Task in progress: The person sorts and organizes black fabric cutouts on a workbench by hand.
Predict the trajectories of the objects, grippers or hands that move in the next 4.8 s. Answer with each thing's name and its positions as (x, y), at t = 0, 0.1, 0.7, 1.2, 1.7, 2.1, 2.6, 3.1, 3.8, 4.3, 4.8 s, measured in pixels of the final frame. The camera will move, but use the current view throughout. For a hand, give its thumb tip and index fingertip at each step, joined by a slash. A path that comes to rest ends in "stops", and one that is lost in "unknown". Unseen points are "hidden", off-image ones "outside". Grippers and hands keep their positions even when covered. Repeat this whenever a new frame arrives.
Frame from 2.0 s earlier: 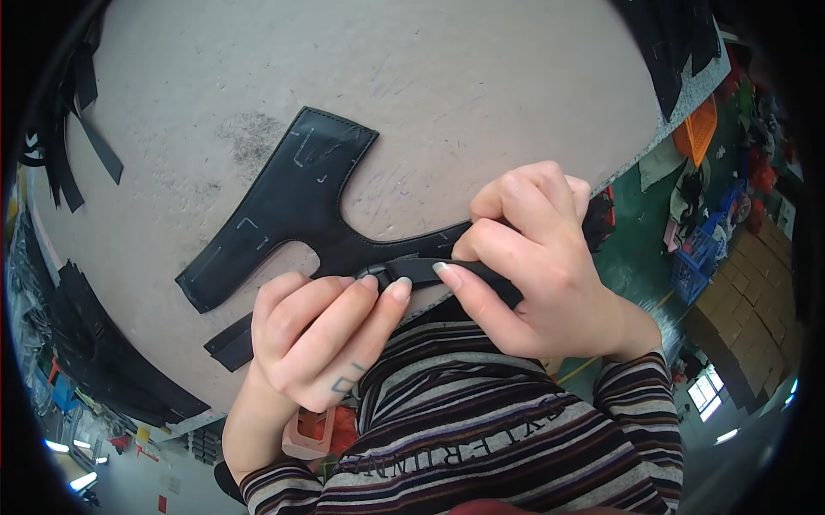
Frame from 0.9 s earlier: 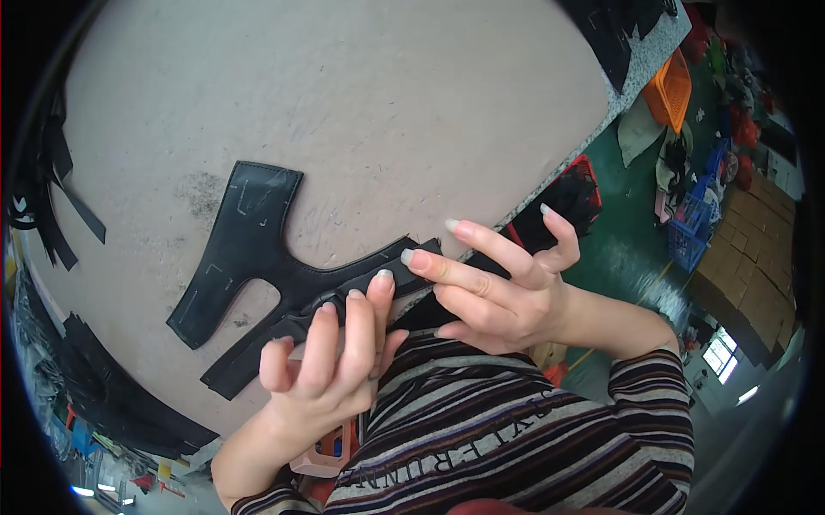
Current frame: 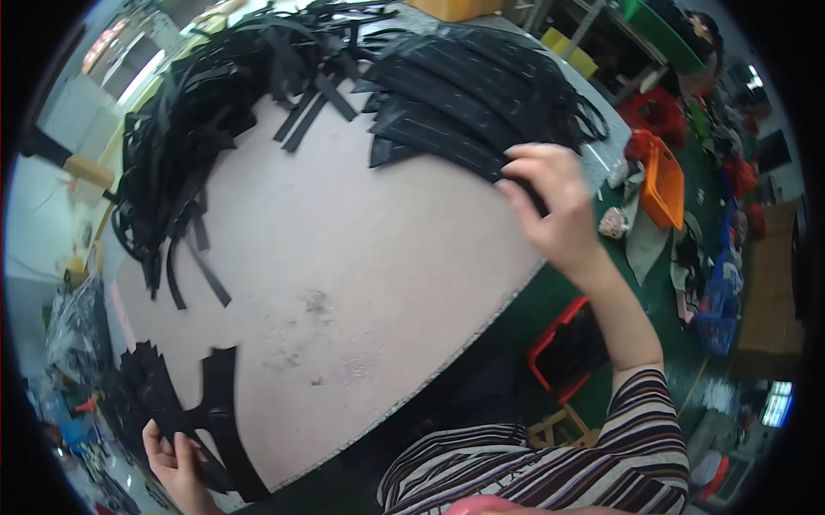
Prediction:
black H-shaped fabric cutout: (200, 417) (172, 441) hidden hidden hidden hidden hidden hidden hidden hidden hidden
black webbing strap with buckle: hidden hidden hidden (194, 184) (256, 331) (335, 387) (361, 407) (358, 414) (359, 423) (372, 382) (367, 369)
left hand: (183, 430)/(161, 411) (157, 447)/(137, 438) (196, 169)/(183, 168) (188, 189)/(185, 192) (249, 357)/(262, 316) (316, 413)/(305, 389) (321, 425)/(322, 393) (334, 433)/(331, 412) (339, 434)/(331, 432) (348, 394)/(343, 400) (349, 382)/(338, 390)
right hand: (506, 189)/(514, 172) (522, 137)/(528, 109) (404, 395)/(378, 379) (208, 167)/(199, 157) (290, 343)/(295, 347) (336, 411)/(326, 381) (365, 431)/(356, 405) (369, 436)/(356, 415) (373, 438)/(357, 423) (378, 377)/(383, 359) (375, 371)/(385, 355)

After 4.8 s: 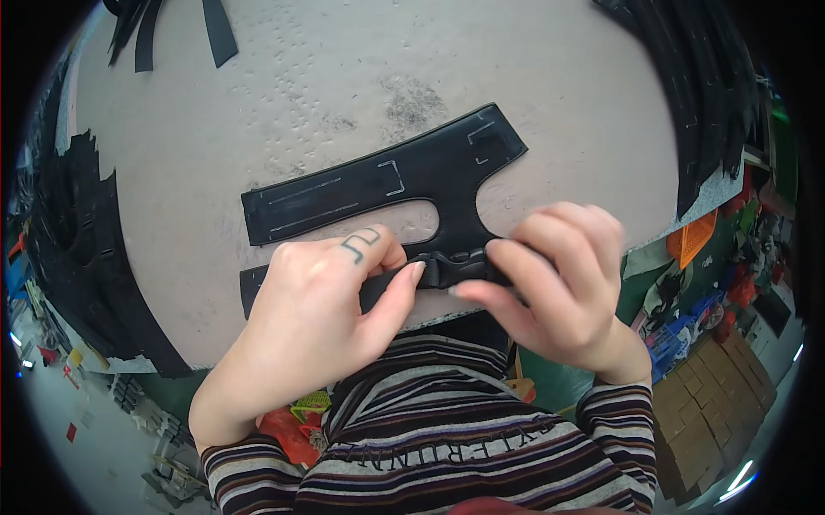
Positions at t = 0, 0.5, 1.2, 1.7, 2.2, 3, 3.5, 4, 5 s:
black webbing strap with buckle: (458, 267) (452, 262) (442, 265) (439, 267) (451, 269) (475, 287) (473, 268) stops
left hand: (407, 271)/(383, 277) (320, 301)/(296, 302) (260, 310)/(246, 321) (244, 317)/(211, 319) (310, 348)/(286, 300) (476, 307)/(499, 277) (460, 285)/(493, 274) (479, 281)/(509, 272) (504, 311)/(524, 278)
right hand: (476, 278)/(504, 258) (446, 313)/(450, 307) (416, 305)/(351, 273) (354, 327)/(277, 292) (418, 322)/(392, 263) (512, 294)/(532, 283) (543, 281)/(560, 278) (556, 283)/(574, 282) (548, 312)/(558, 305)

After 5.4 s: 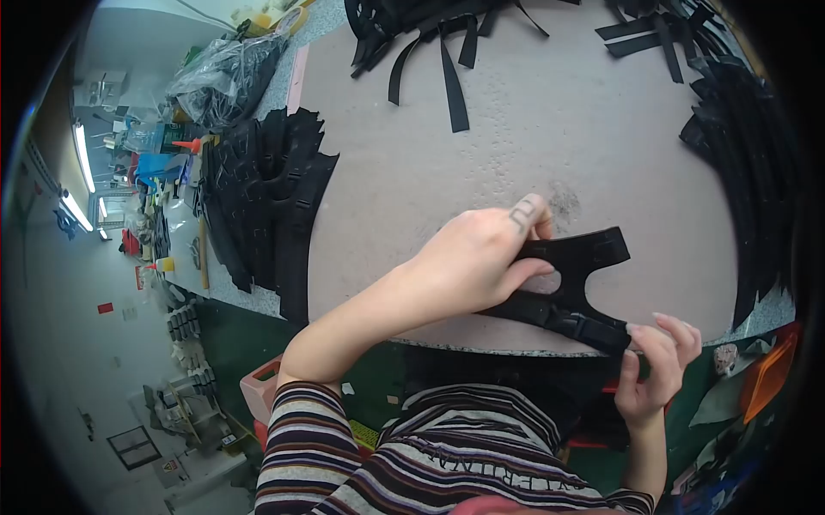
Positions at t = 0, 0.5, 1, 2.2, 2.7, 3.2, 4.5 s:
black H-shaped fabric cutout: (572, 279) (241, 200) hidden hidden hidden hidden hidden
black webbing strap with buckle: hidden hidden hidden hidden hidden (620, 78) (562, 314)
tangled heap of black straps: (419, 15) (419, 15) (419, 15) outside outside outside (432, 44)
left hand: (538, 270)/(537, 229) (194, 187)/(188, 174) (341, 219)/(344, 189) outside outside (401, 99)/(450, 44) (524, 306)/(512, 302)
right hand: (632, 352)/(639, 339) (649, 318)/(659, 312) unknown

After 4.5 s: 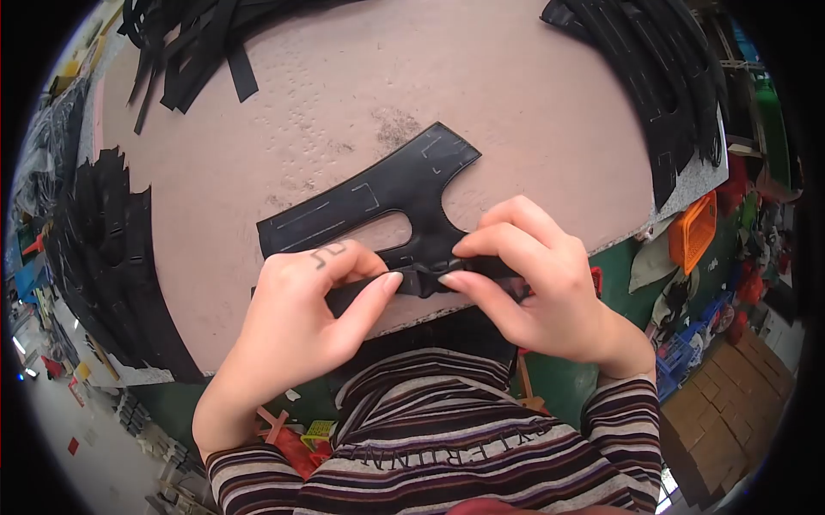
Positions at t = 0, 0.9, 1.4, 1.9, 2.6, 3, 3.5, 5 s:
black webbing strap with buckle: (442, 273) (419, 261) (428, 256) (409, 257) (409, 258) (445, 263) (455, 266) (457, 247)
left hand: (389, 281)/(373, 280) (374, 277)/(356, 282) (321, 285)/(304, 292) (265, 308)/(259, 322) (281, 349)/(268, 335) (303, 314)/(297, 281) (446, 291)/(459, 258) (443, 279)/(477, 261)
right hand: (454, 277)/(473, 252) (439, 302)/(439, 300) (409, 305)/(384, 277) (383, 323)/(345, 277) (379, 329)/(328, 280) (437, 331)/(436, 301) (499, 277)/(506, 252) (532, 260)/(550, 254)

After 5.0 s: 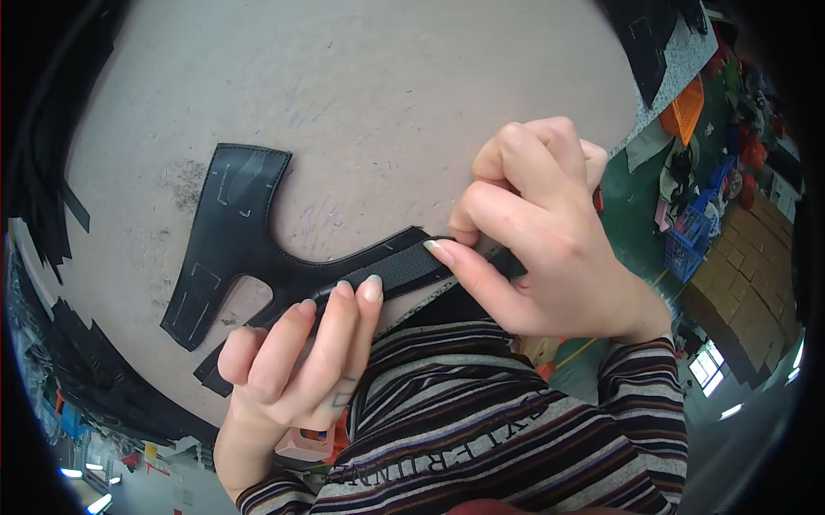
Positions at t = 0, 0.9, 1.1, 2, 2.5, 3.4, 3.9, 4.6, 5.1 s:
black H-shaped fabric cutout: (262, 260) (255, 259) (279, 245) (111, 392) hidden hidden hidden hidden hidden
black webbing strap with buckle: (316, 300) (300, 314) (315, 332) hidden hidden hidden hidden hidden hidden
black H-shaped fabric cutout: hidden hidden hidden hidden (740, 232) (313, 254) stops
black webbing strap with buckle: hidden hidden hidden hidden hidden hidden (361, 440) (336, 314) (342, 300)
left hand: (344, 312)/(368, 286) (289, 304)/(256, 238) (215, 285)/(171, 270) (84, 416)/(67, 409) (80, 409)/(64, 401) (53, 354)/(25, 294) (317, 457)/(304, 451) (299, 328)/(283, 337) (251, 363)/(237, 370)
right hand: (455, 250)/(476, 240) (469, 294)/(469, 272) (474, 271)/(456, 251) unknown

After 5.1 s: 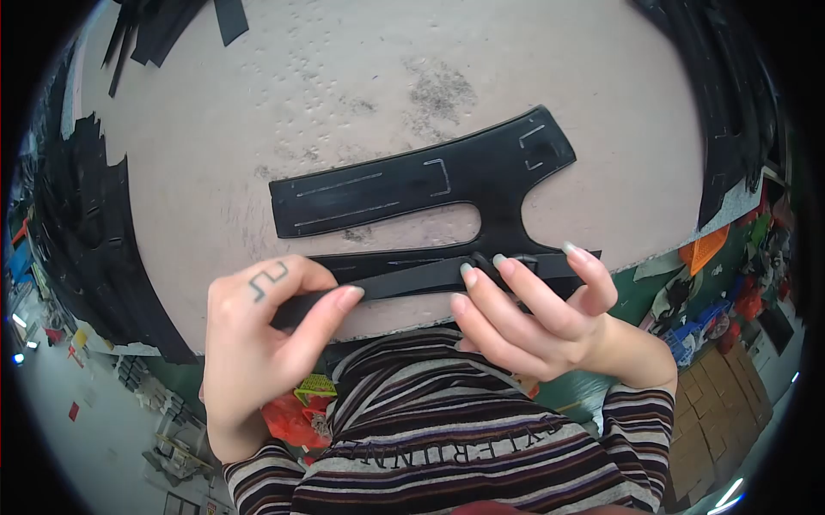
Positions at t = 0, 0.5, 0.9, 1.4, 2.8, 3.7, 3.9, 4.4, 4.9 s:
black webbing strap with buckle: (503, 267) (502, 272) (487, 268) (496, 280) (507, 302) (507, 256) (502, 252) (504, 255) (490, 253)
left hand: (347, 293)/(323, 293) (335, 278)/(315, 287) (278, 290)/(266, 302) (297, 345)/(278, 336) (490, 312)/(522, 297) (483, 275)/(519, 245) (482, 273)/(533, 249) (488, 276)/(541, 263) (511, 293)/(544, 259)
right hand: (478, 323)/(471, 300) (453, 302)/(408, 269) (426, 321)/(380, 271) (366, 319)/(293, 281) (537, 309)/(559, 281) (570, 257)/(595, 255) (586, 260)/(605, 260) (585, 257)/(604, 260) (555, 315)/(570, 300)

